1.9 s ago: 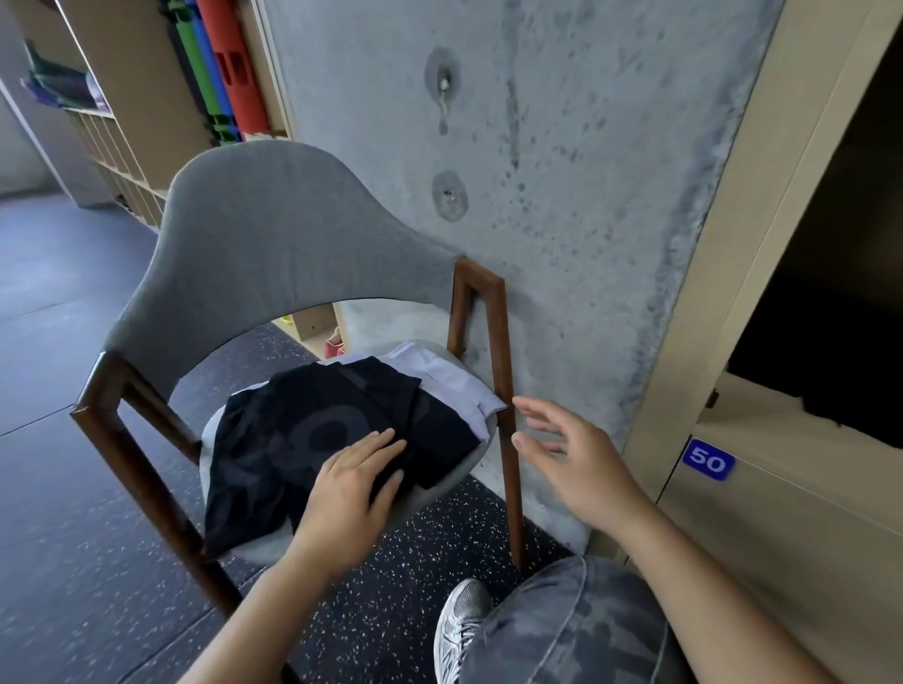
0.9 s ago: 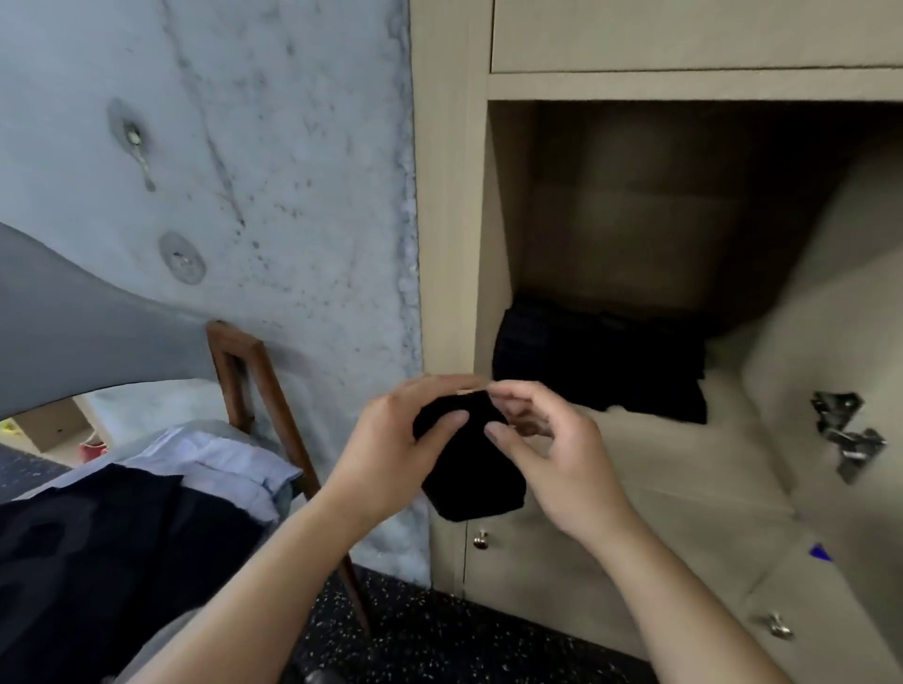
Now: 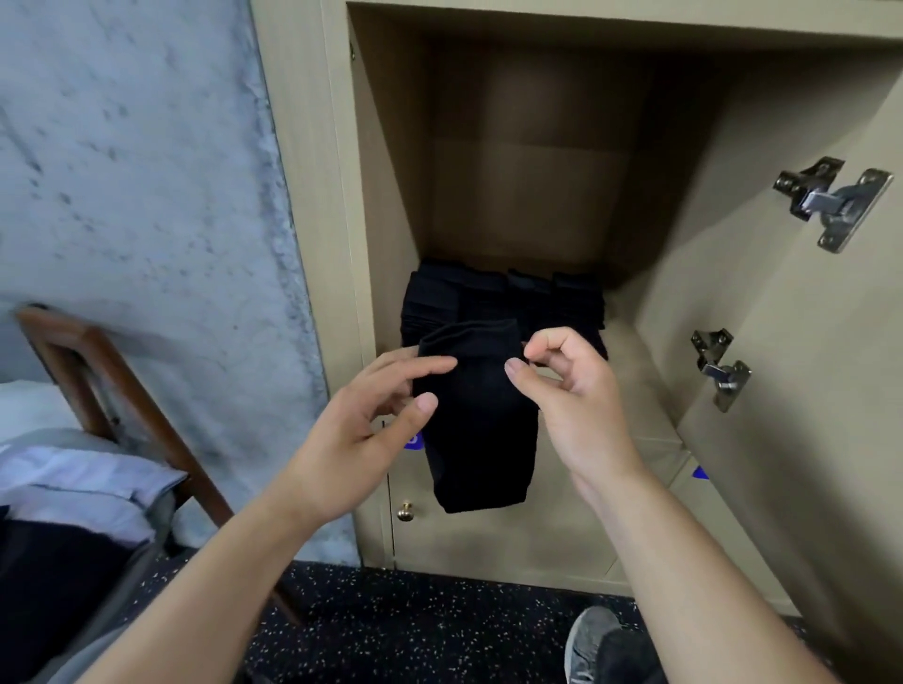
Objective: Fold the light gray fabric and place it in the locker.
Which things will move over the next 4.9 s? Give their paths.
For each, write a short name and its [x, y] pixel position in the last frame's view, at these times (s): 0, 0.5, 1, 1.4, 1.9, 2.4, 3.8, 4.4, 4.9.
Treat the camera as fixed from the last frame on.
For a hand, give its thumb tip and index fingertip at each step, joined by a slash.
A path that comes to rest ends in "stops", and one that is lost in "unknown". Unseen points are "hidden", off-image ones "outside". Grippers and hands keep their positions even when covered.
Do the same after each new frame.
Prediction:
black sock: [477, 416] [461, 425] [452, 418] [424, 412] [436, 417] [426, 421] [469, 413] [424, 371] [431, 369]
left hand: [434, 399]/[455, 365] [411, 386]/[426, 348] [427, 397]/[443, 369] [388, 374]/[402, 337] [401, 407]/[417, 359] [398, 397]/[404, 354] [434, 440]/[432, 332] [390, 389]/[394, 325] [419, 419]/[409, 336]
right hand: [506, 365]/[521, 360] [497, 361]/[480, 340] [499, 360]/[494, 322] [464, 388]/[442, 360] [474, 393]/[463, 341] [462, 396]/[457, 346] [504, 358]/[499, 339] [453, 401]/[450, 346] [456, 400]/[456, 342]

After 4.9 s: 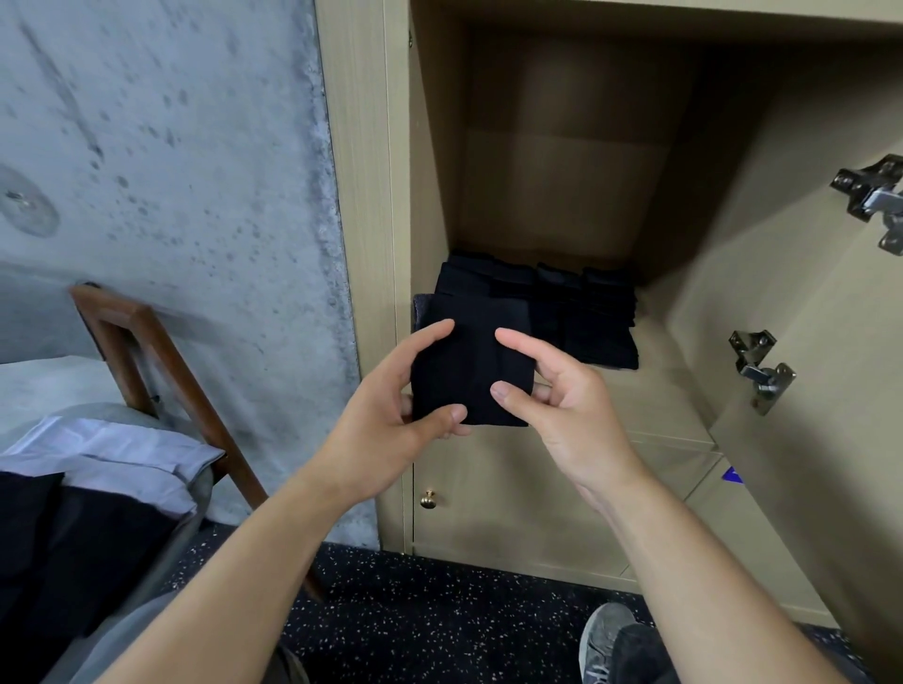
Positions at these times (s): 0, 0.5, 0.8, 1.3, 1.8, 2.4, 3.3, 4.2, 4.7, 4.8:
black sock: [473, 360] [464, 392] [477, 397] [456, 373] [525, 333] [607, 320] [605, 336] hidden hidden hidden
left hand: [460, 408]/[452, 326] [431, 382]/[443, 328] [460, 411]/[485, 356] [441, 386]/[451, 324] [493, 367]/[516, 320] [583, 335]/[594, 308] [582, 333]/[594, 317] [435, 373]/[448, 337] [219, 476]/[236, 429] [160, 508]/[179, 460]
right hand: [496, 391]/[498, 333] [495, 398]/[492, 336] [500, 395]/[499, 336] [494, 398]/[491, 344] [554, 358]/[552, 318] [635, 338]/[637, 307] [620, 332]/[631, 319] [490, 381]/[499, 337] [289, 457]/[289, 403] [237, 478]/[234, 421]

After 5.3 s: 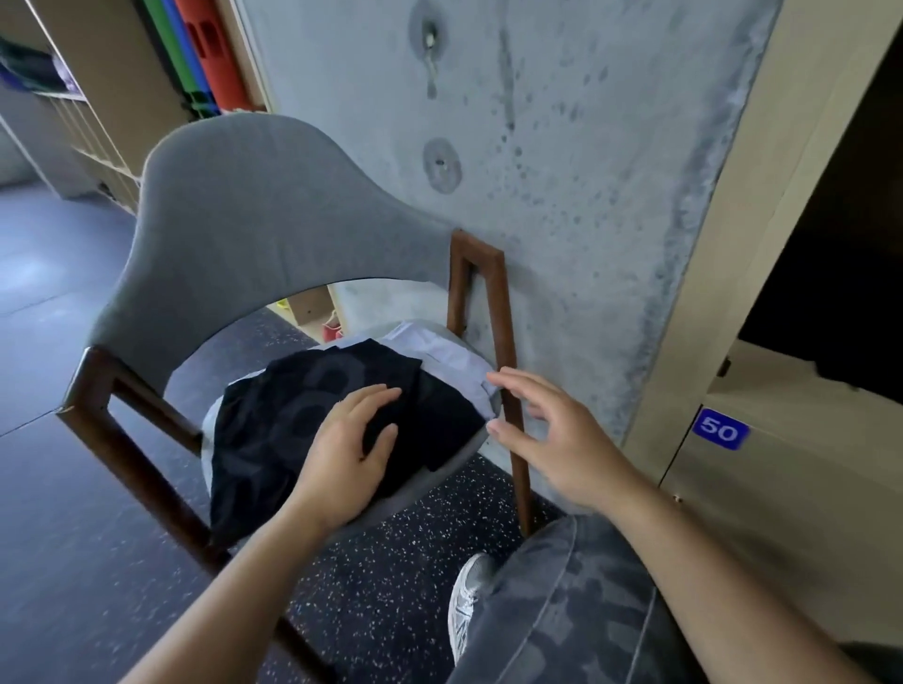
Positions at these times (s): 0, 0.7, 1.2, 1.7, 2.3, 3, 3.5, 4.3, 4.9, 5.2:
black sock: hidden hidden [434, 430] [635, 417] outside [869, 446] [837, 460] [857, 452] [828, 468] [835, 465]
left hand: [392, 429]/[397, 392] [355, 470]/[372, 430] [385, 416]/[438, 402] [617, 329]/[678, 324] [892, 391]/outside [801, 399]/[849, 384] [801, 419]/[848, 402] [807, 423]/[853, 396] [790, 422]/[820, 382] [789, 414]/[812, 400]
right hand: [490, 425]/[485, 377] [484, 451]/[472, 401] [531, 436]/[518, 386] [735, 406]/[703, 369] outside outside outside/[891, 407] outside outside outside

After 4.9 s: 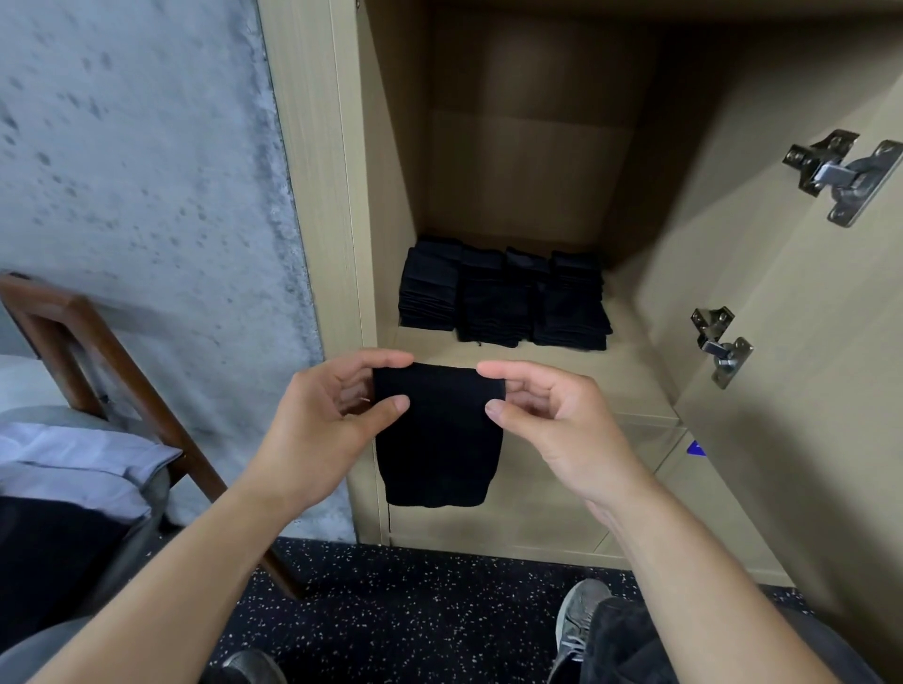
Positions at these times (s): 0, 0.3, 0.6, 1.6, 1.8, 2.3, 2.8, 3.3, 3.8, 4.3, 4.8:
black sock: [439, 434] [443, 430] [442, 430] [478, 421] [467, 414] [430, 346] [487, 317] [511, 297] [510, 304] [505, 307] hidden
left hand: [406, 405]/[415, 363] [405, 397]/[414, 381] [408, 395]/[420, 384] [434, 439]/[460, 386] [421, 429]/[452, 369] [394, 372]/[408, 307] [463, 345]/[467, 282] [487, 306]/[492, 257] [487, 311]/[487, 276] [480, 319]/[481, 289] [460, 335]/[457, 287]
right hand: [489, 405]/[480, 367] [488, 399]/[481, 379] [493, 385]/[488, 377] [518, 363]/[518, 346] [506, 364]/[518, 324] [482, 376]/[472, 336] [522, 336]/[520, 300] [540, 304]/[543, 270] [542, 327]/[535, 294] [523, 328]/[523, 304] [489, 338]/[493, 301]

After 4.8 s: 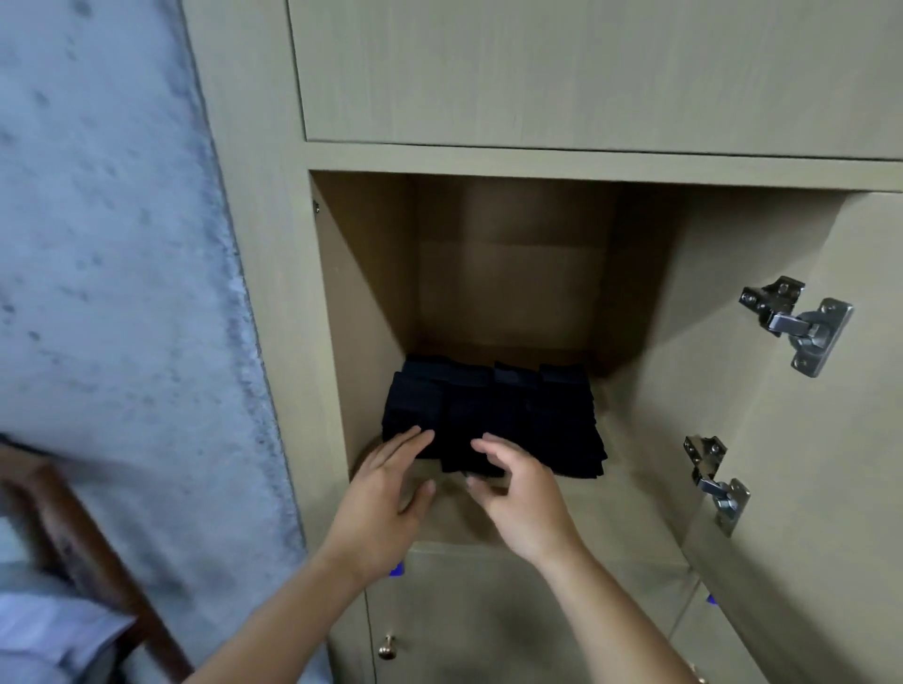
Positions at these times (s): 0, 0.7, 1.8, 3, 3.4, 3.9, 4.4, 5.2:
black sock: hidden hidden hidden [398, 622] [400, 565] [409, 581] [418, 532] [405, 557]
left hand: [433, 479]/[430, 426] [142, 678]/[148, 591] outside [378, 556]/[412, 498] [386, 533]/[414, 494] [372, 530]/[396, 485] [386, 543]/[409, 496] [374, 530]/[383, 488]
right hand: [465, 480]/[469, 437] [230, 623]/[236, 551] outside [453, 528]/[436, 484] [474, 523]/[449, 504] [454, 519]/[432, 488] [456, 508]/[442, 467] [445, 541]/[434, 473]

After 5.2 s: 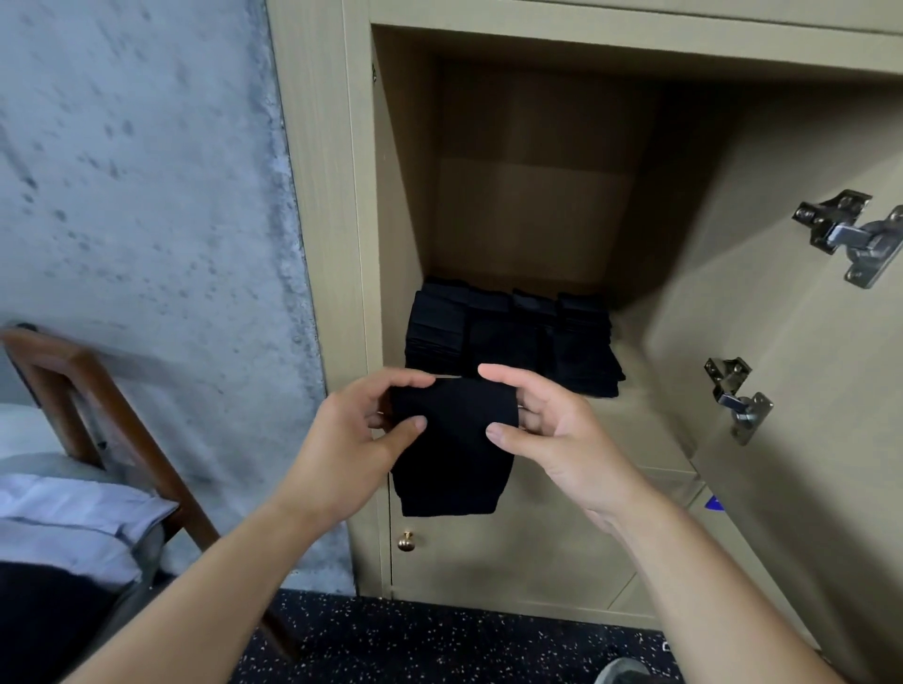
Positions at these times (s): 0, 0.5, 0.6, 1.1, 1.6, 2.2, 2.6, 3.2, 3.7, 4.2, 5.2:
black sock: [453, 444] [449, 441] [449, 438] [453, 447] [487, 436] [449, 409] [487, 392] [577, 347] [581, 358] [581, 360] hidden
left hand: [422, 421]/[433, 382] [415, 424]/[427, 392] [414, 418]/[428, 400] [414, 397]/[434, 394] [463, 463]/[487, 406] [433, 434]/[442, 365] [461, 415]/[462, 352] [548, 345]/[551, 303] [551, 356]/[551, 319] [572, 373]/[579, 349] [394, 433]/[394, 388]
right hand: [490, 432]/[481, 371] [489, 425]/[482, 390] [492, 421]/[484, 394] [504, 395]/[491, 385] [524, 380]/[512, 367] [488, 433]/[483, 375] [533, 410]/[532, 361] [611, 363]/[611, 342] [605, 378]/[611, 356] [587, 397]/[600, 362] [424, 404]/[424, 360]

